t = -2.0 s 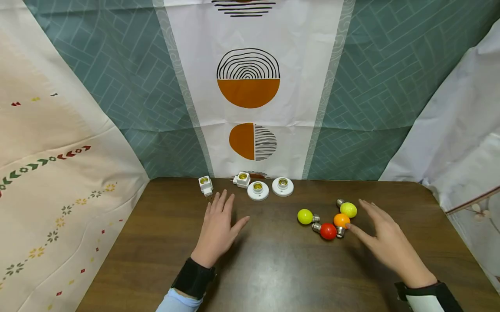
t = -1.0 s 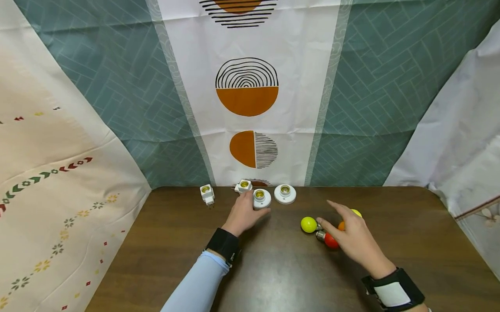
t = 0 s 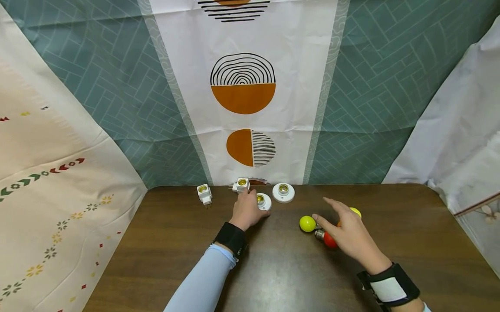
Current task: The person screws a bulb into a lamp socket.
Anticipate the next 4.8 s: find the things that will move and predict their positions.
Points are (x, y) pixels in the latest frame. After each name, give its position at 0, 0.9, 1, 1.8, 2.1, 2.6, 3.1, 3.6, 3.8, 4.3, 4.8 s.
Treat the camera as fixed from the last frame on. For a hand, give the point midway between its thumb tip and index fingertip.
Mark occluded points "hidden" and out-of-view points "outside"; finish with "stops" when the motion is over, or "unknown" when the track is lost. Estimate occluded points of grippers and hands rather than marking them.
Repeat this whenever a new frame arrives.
round white lamp socket: (262, 202) (263, 211) (265, 214) (271, 222) (272, 222) (271, 222) (270, 223) (271, 224) (271, 222) (274, 223) (278, 226)
yellow light bulb: (355, 212) (355, 212) (355, 212) (355, 212) (355, 212) (352, 216) (363, 210) (351, 200) (338, 203) (311, 208) (293, 221)
left hand: (261, 203) (262, 214) (263, 216) (270, 223) (270, 224) (270, 222) (269, 224) (270, 223) (270, 222) (272, 223) (278, 225)
right hand: (318, 207) (335, 201) (341, 198) (358, 201) (355, 207) (354, 212) (362, 207) (348, 197) (334, 199) (307, 205) (290, 217)

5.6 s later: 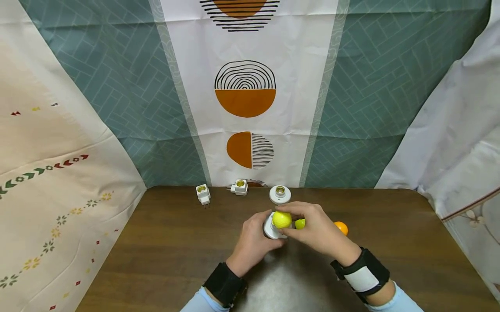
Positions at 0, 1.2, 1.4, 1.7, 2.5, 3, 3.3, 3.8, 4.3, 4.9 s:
right hand: (276, 221) (275, 214) (276, 215) (274, 214) (276, 214) stops

